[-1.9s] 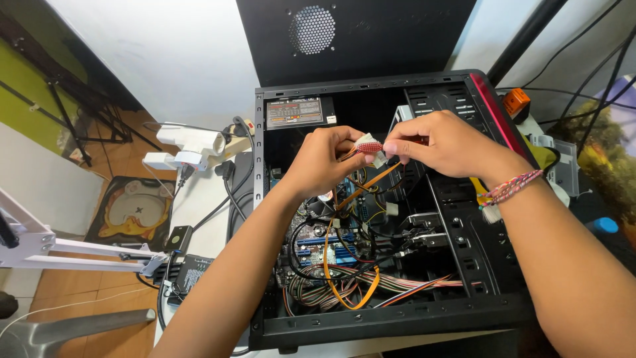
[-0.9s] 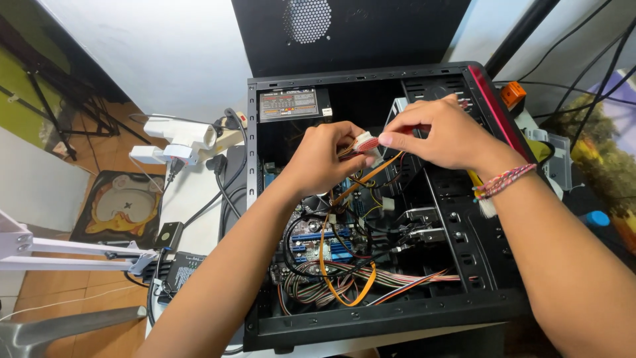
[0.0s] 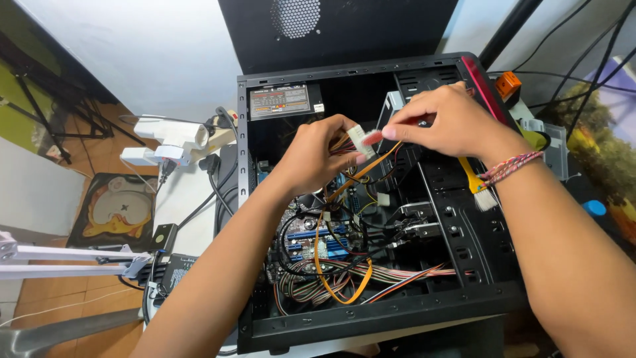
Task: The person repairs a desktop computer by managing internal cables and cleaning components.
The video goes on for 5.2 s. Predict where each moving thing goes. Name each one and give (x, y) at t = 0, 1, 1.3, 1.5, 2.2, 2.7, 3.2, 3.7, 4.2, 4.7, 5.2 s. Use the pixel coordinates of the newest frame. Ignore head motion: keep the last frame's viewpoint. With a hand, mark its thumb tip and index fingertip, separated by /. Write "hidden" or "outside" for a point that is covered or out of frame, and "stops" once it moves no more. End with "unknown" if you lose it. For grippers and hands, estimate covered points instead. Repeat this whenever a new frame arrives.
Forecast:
red toothbrush: (409, 123) (402, 130) (403, 124) (403, 125) (414, 124) (410, 132) (407, 137) (413, 127) (412, 116) (406, 119) (405, 123)
white power connector with multicolored wires: (361, 141) (363, 143) (360, 140) (360, 142) (360, 145) (362, 147) (360, 146) (357, 142) (362, 146) (368, 153) (368, 153)
left hand: (367, 157)/(356, 139) (368, 163)/(357, 142) (365, 159)/(355, 138) (366, 161)/(356, 139) (362, 167)/(356, 141) (361, 170)/(357, 141) (361, 147)/(354, 141) (358, 144)/(353, 137) (363, 152)/(356, 142) (368, 160)/(353, 148) (368, 158)/(355, 145)
right hand: (390, 138)/(391, 131) (382, 146)/(385, 141) (384, 141)/(387, 136) (385, 141)/(388, 136) (388, 145)/(395, 138) (386, 155)/(391, 148) (385, 163)/(388, 153) (389, 146)/(396, 137) (385, 132)/(393, 122) (379, 130)/(393, 128) (378, 139)/(391, 135)

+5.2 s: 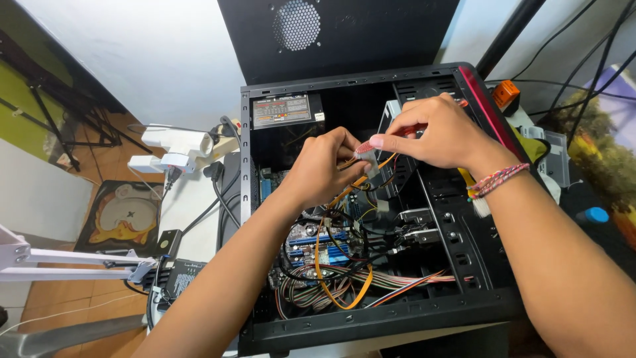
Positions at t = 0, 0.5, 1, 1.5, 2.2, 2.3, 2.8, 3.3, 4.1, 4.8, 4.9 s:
red toothbrush: (403, 132) (410, 128) (408, 128) (402, 138) (405, 141) (413, 135) (407, 141) (412, 137) (406, 141) (411, 121) (413, 118)
white power connector with multicolored wires: (368, 161) (369, 157) (365, 151) stops
left hand: (368, 166)/(355, 154) (368, 167)/(357, 151) (364, 164)/(353, 143) (354, 147)/(351, 142) (353, 138)/(348, 142) (351, 138)/(345, 141) (353, 136)/(345, 139) (352, 136)/(346, 139) (353, 135)/(345, 137) (364, 147)/(353, 142) (362, 147)/(353, 142)
right hand: (377, 147)/(390, 144) (386, 148)/(397, 139) (386, 148)/(395, 138) (381, 159)/(392, 152) (383, 166)/(393, 159) (389, 159)/(401, 151) (382, 172)/(392, 159) (391, 166)/(399, 152) (386, 172)/(391, 157) (387, 131)/(390, 128) (388, 130)/(394, 125)

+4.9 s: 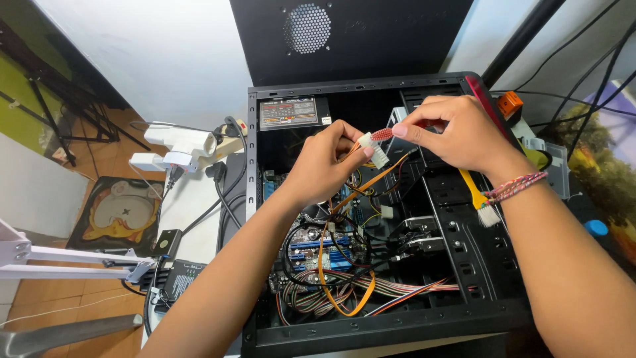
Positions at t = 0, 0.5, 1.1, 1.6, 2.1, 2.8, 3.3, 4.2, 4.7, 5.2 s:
red toothbrush: (422, 123) (417, 125) (421, 127) (425, 126) (418, 133) (426, 131) (420, 137) (423, 138) (427, 138) (431, 134)
right hand: (397, 134)/(402, 129) (392, 137)/(400, 129) (397, 138)/(406, 130) (401, 140)/(410, 132) (397, 153)/(408, 144) (404, 147)/(411, 139) (398, 156)/(407, 147) (400, 159)/(407, 150) (404, 158)/(411, 149) (409, 155)/(421, 148)

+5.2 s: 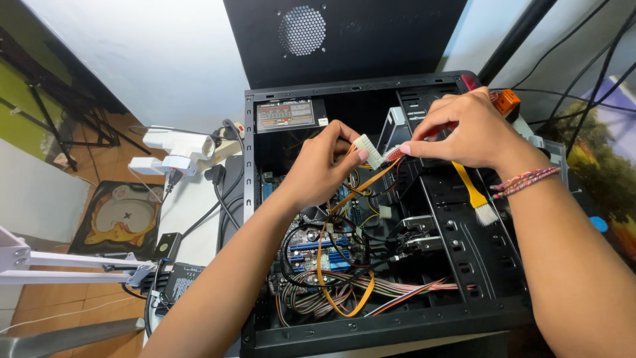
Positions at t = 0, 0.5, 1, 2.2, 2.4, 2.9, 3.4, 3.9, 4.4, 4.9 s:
red toothbrush: (429, 133) (423, 138) (423, 138) (421, 139) (415, 144) (419, 137) (426, 123) (417, 112) (415, 114) (417, 107)
white power connector with multicolored wires: (369, 151) (368, 150) (368, 149) (368, 149) (369, 149) (368, 149) (359, 143) (362, 147) (378, 150) (332, 125)
left hand: (366, 152)/(356, 145) (366, 152)/(356, 145) (366, 152)/(355, 144) (367, 152)/(356, 145) (365, 151)/(353, 146) (366, 151)/(356, 145) (374, 170)/(345, 140) (371, 170)/(344, 141) (389, 171)/(363, 130) (337, 130)/(332, 144)
right hand: (407, 154)/(420, 147) (399, 160)/(408, 151) (401, 160)/(409, 151) (401, 168)/(407, 151) (395, 173)/(399, 158) (400, 166)/(408, 150) (402, 134)/(415, 130) (406, 117)/(409, 112) (406, 113)/(407, 115) (413, 103)/(404, 101)

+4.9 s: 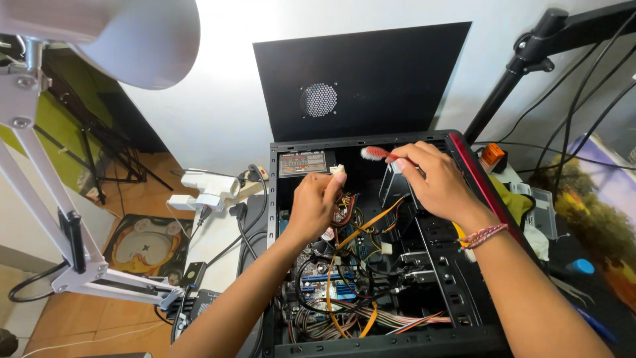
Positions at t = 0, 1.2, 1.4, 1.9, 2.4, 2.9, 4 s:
red toothbrush: (403, 163) (379, 184) (380, 178) (378, 180) (375, 185) (380, 182) (376, 188)
white power connector with multicolored wires: (338, 174) (347, 195) (347, 196) stops
left hand: (342, 178)/(338, 189) (343, 194)/(346, 197) (343, 195)/(345, 199) (340, 195)/(342, 200) (339, 196)/(341, 201) (343, 204)/(341, 204) (343, 204)/(341, 205)
right hand: (400, 161)/(394, 159) (372, 190)/(366, 181) (376, 184)/(371, 175) (375, 185)/(369, 176) (370, 192)/(364, 183) (377, 187)/(372, 180) (371, 194)/(365, 187)

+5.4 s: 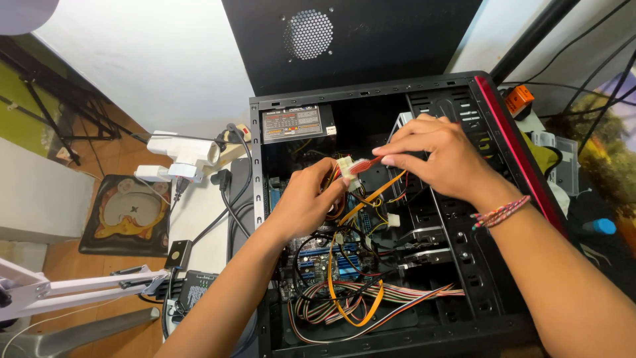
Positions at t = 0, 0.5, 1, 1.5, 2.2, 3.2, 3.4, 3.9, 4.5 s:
red toothbrush: (392, 154) (390, 159) (389, 160) (387, 164) (384, 170) (389, 168) (388, 167) (405, 143) (390, 166)
white power connector with multicolored wires: (349, 173) (348, 173) (343, 170) (342, 170) (342, 169) (342, 168) (343, 168) (344, 171) (341, 187)
left hand: (348, 179)/(344, 178) (347, 179)/(345, 179) (343, 170)/(340, 176) (344, 169)/(340, 177) (344, 169)/(339, 176) (344, 167)/(341, 173) (343, 166)/(341, 173) (343, 174)/(339, 170) (343, 198)/(327, 188)
right hand: (386, 162)/(379, 153) (386, 167)/(378, 158) (384, 169)/(376, 159) (383, 172)/(374, 163) (381, 180)/(372, 171) (385, 178)/(380, 171) (385, 178)/(379, 171) (399, 150)/(396, 141) (377, 175)/(368, 171)

